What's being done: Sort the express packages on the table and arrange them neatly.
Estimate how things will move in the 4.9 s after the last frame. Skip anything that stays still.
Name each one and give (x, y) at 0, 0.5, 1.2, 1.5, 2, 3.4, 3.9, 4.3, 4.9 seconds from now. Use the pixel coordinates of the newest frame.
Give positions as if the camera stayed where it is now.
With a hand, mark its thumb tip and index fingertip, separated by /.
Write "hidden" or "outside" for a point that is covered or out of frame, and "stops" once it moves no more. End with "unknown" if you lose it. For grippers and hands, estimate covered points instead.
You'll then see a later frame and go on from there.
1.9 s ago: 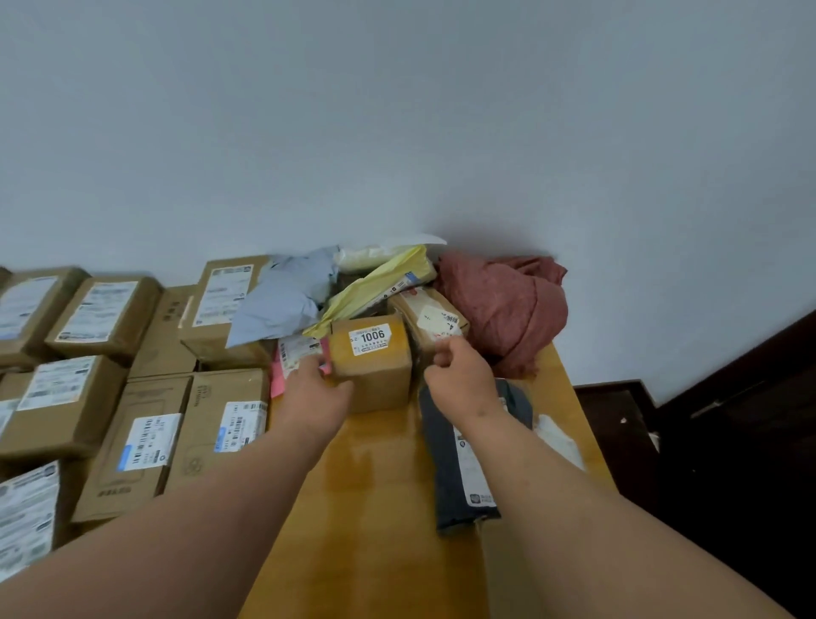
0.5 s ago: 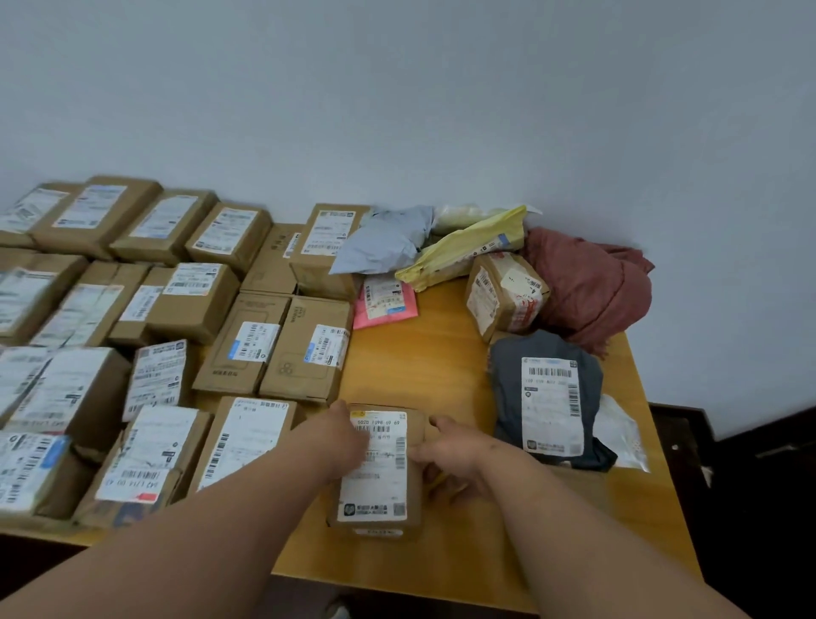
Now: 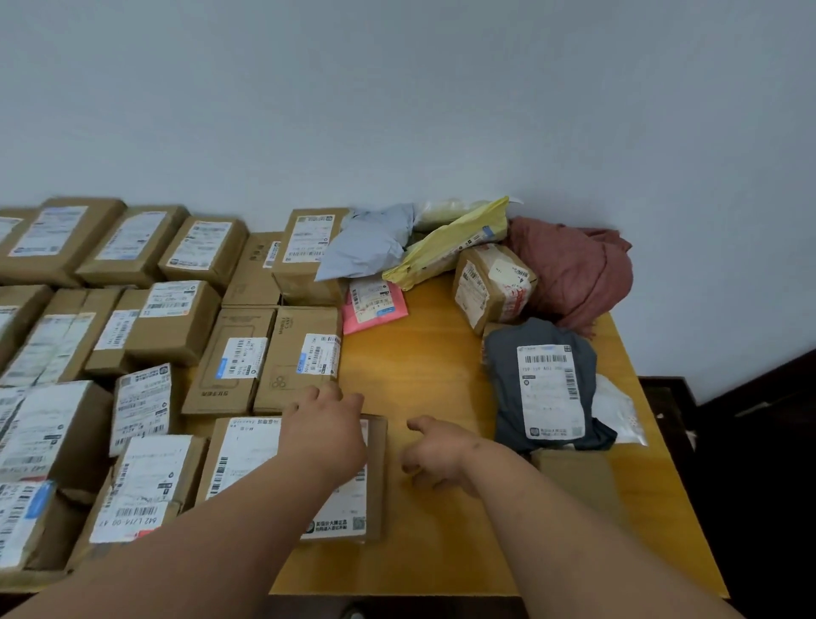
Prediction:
cardboard box with 1006 sticker and yellow-marked label: (344, 482) (342, 466) stops
small flat cardboard box: (580, 488) (587, 517) (484, 515) (463, 490) (454, 487) (417, 463) stops
cardboard box with red-printed tape: (493, 286) (493, 286) (493, 286) (493, 286) (493, 286) (493, 286) (487, 287) (433, 313) (361, 360)
left hand: (354, 431)/(361, 394) (516, 471)/(502, 461) (455, 466)/(445, 476) (431, 462)/(412, 446) (449, 456)/(425, 451) (412, 353)/(400, 334) (403, 330)/(389, 321) (367, 327)/(362, 323) (332, 337)/(321, 338)
right hand: (402, 456)/(408, 420) (633, 472)/(633, 463) (520, 522)/(492, 505) (513, 481)/(493, 458) (498, 504)/(462, 463) (501, 304)/(505, 301) (488, 291)/(520, 259) (464, 286)/(471, 282) (380, 332)/(390, 319)

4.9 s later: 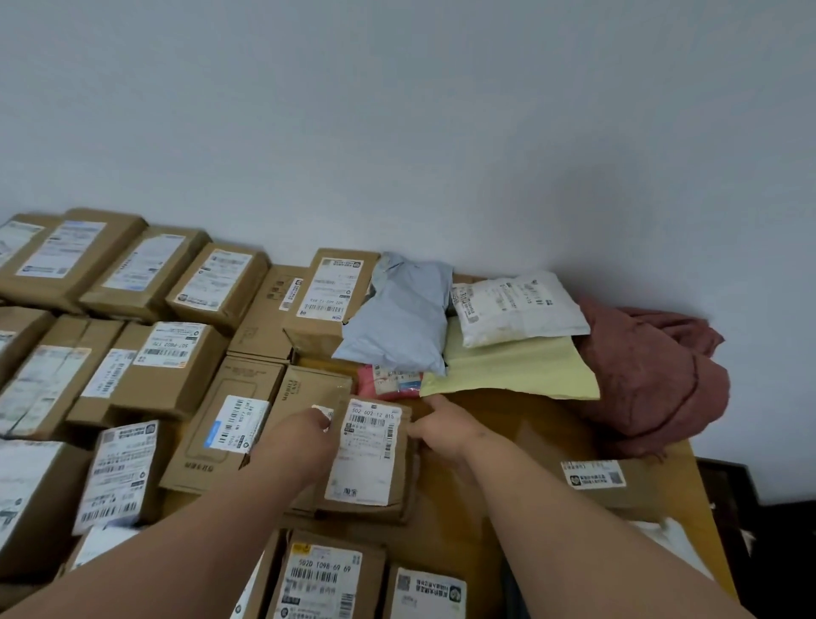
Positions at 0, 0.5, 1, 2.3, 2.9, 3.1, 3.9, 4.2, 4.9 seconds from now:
cardboard box with red-printed tape: (370, 457) (384, 470) (390, 459) stops
long narrow cardboard box: (599, 482) (599, 482) (571, 472) (463, 478) (447, 491) stops
flat white mailer with printed label: (516, 309) (516, 309) (516, 309) (516, 309) (516, 309) (516, 309) (506, 310) (512, 333) (495, 348)
yellow plastic mailer: (513, 365) (513, 365) (513, 365) (513, 365) (513, 365) (513, 365) (513, 365) (513, 365) (546, 386)
left hand: (339, 424)/(328, 416) (405, 401)/(402, 394) (414, 411)/(405, 398) (447, 477)/(454, 447) (438, 421)/(438, 397) (455, 392)/(450, 359) (482, 392)/(472, 313) (471, 373)/(479, 327) (409, 369)/(362, 347)
right hand: (396, 431)/(411, 401) (526, 460)/(510, 426) (531, 477)/(529, 437) (483, 483)/(489, 441) (489, 457)/(483, 454) (540, 354)/(542, 364) (534, 328)/(544, 311) (554, 324)/(562, 311) (529, 355)/(584, 345)

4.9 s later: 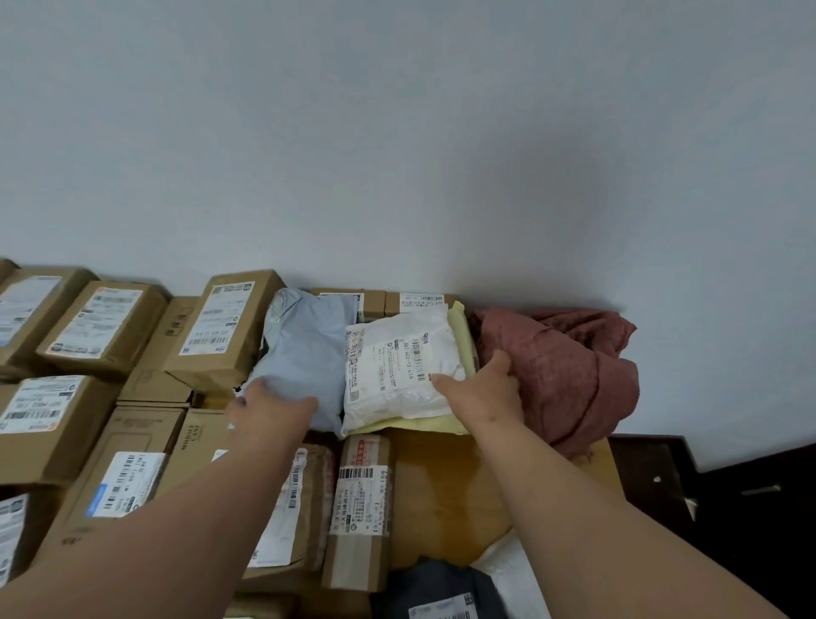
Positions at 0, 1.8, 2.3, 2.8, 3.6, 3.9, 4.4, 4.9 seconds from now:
flat white mailer with printed label: (402, 368) (497, 451) (440, 440) stops
yellow plastic mailer: (440, 408) (588, 594) (568, 581) (595, 474) stops
light blue-gray plastic mailer: (303, 357) (348, 352) (428, 416) (448, 553) stops
pink envelope: (301, 423) (301, 423) (301, 423) (301, 423) (310, 379) (317, 376) stops
left hand: (312, 401)/(263, 381) (274, 381)/(270, 371) (345, 431)/(353, 435) (403, 482)/(390, 497) (322, 418)/(314, 406) (321, 413)/(312, 406) (306, 412)/(301, 396) (366, 417)/(357, 403)
right hand: (434, 373)/(492, 354) (591, 391)/(605, 380) (563, 442)/(553, 447) (566, 381)/(562, 378) (336, 403)/(335, 389) (351, 396)/(353, 382) (352, 394)/(347, 379) (461, 380)/(456, 386)

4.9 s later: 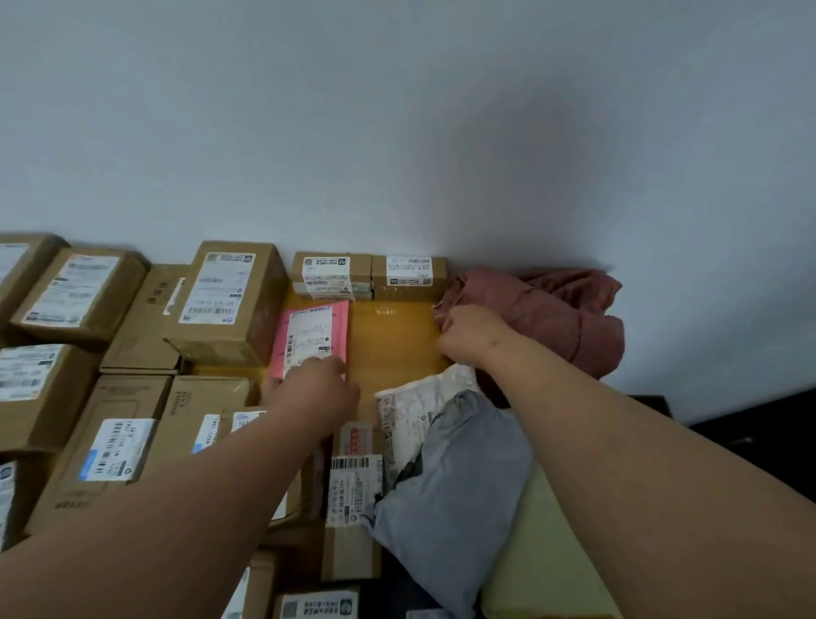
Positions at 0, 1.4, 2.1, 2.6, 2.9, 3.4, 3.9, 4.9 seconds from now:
flat white mailer with printed label: (418, 411) (409, 339) (414, 369) stops
yellow plastic mailer: (542, 555) (542, 555) (542, 555) (578, 526) (578, 532) (604, 572) (517, 529) (350, 451)
left hand: (354, 378)/(345, 366) (369, 377)/(356, 344) (419, 375)/(395, 367) (432, 418)/(395, 386) (415, 466)/(387, 418) (442, 464)/(411, 422) (505, 412)/(507, 430) (330, 424)/(311, 419)
right hand: (448, 340)/(443, 346) (446, 351)/(445, 325) (503, 315)/(494, 325) (583, 429)/(625, 416) (609, 493)/(614, 496) (599, 461)/(597, 440) (483, 469)/(461, 448) (504, 481)/(506, 474)

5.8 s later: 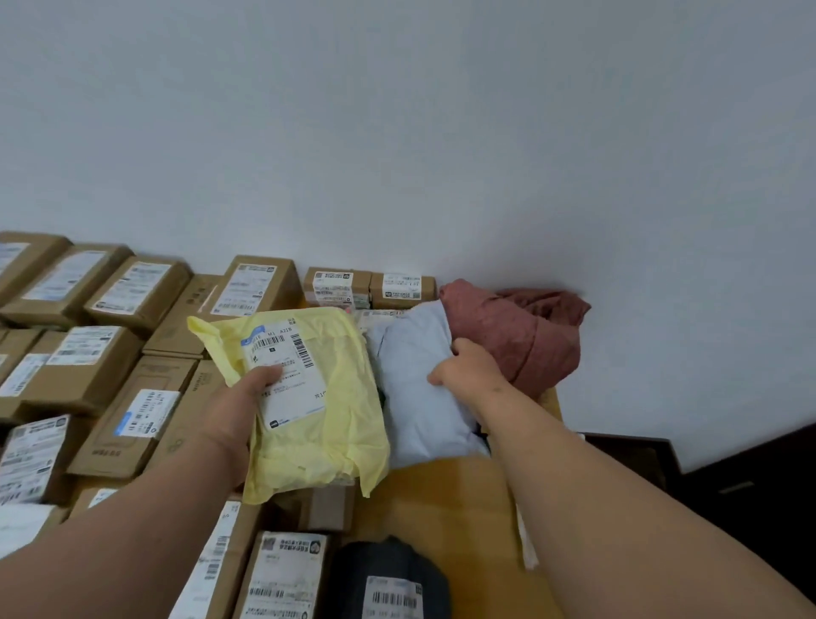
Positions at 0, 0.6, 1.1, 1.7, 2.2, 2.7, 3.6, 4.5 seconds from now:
yellow plastic mailer: (309, 398) (350, 433) (395, 445) (438, 476) (412, 460) (406, 455) (410, 461) (410, 461)
light blue-gray plastic mailer: (421, 383) (439, 312) (397, 312) stops
small white plastic parcel: (527, 536) (527, 536) (527, 536) (527, 536) (527, 536) (527, 536) (514, 480) (523, 470)
left hand: (285, 369)/(288, 368) (338, 400)/(339, 400) (383, 418)/(386, 420) (349, 430)/(326, 413) (352, 475)/(336, 435) (346, 475)/(343, 425) (399, 489)/(396, 443) (431, 464)/(423, 424)
right hand: (430, 374)/(440, 366) (465, 302)/(465, 291) (452, 348)/(461, 365) (450, 440)/(462, 433) (454, 429)/(465, 420) (451, 450)/(465, 414) (504, 519)/(517, 455) (521, 473)/(521, 453)

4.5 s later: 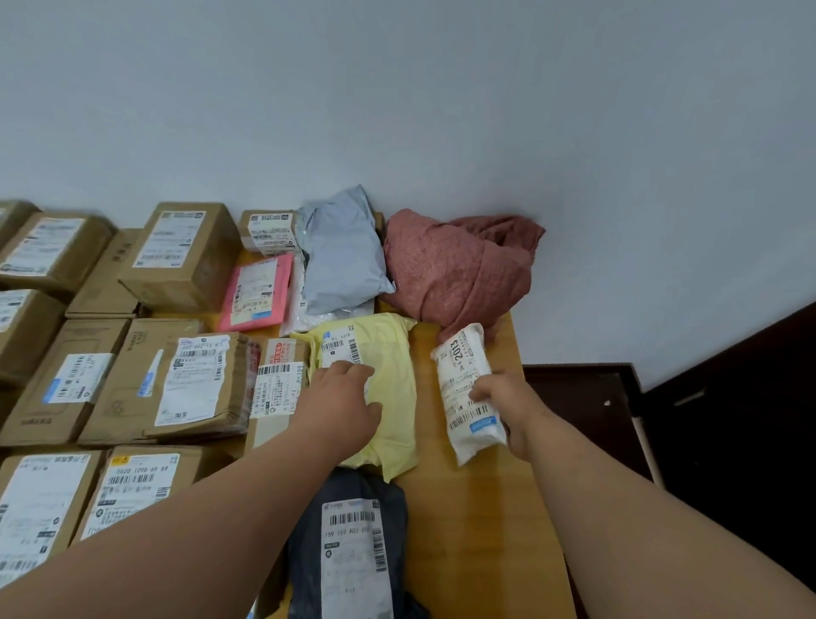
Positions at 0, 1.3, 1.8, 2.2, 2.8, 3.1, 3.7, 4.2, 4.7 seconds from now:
light blue-gray plastic mailer: (342, 251) (335, 251) (279, 274) (326, 334) (458, 539) (499, 615) (499, 568) (484, 593) (517, 525)
small white plastic parcel: (468, 392) hidden (455, 416) stops
dark gray plastic mailer: (352, 549) (352, 549) (352, 549) (352, 549) (352, 549) (357, 560) (352, 577) (352, 612) (352, 612)
left hand: (378, 397)/(370, 360) (280, 356)/(275, 331) (271, 270)/(269, 283) (341, 341)/(347, 342) (381, 559)/(372, 507) (382, 548)/(377, 507) (369, 508)/(368, 482) (393, 522)/(386, 492) (420, 519)/(405, 497)
right hand: (472, 398)/(473, 380) (354, 279)/(356, 284) (342, 292)/(334, 273) (382, 325)/(382, 325) (454, 527)/(474, 480) (494, 580)/(503, 561) (510, 528)/(532, 493) (520, 572)/(519, 555) (583, 564)/(553, 538)

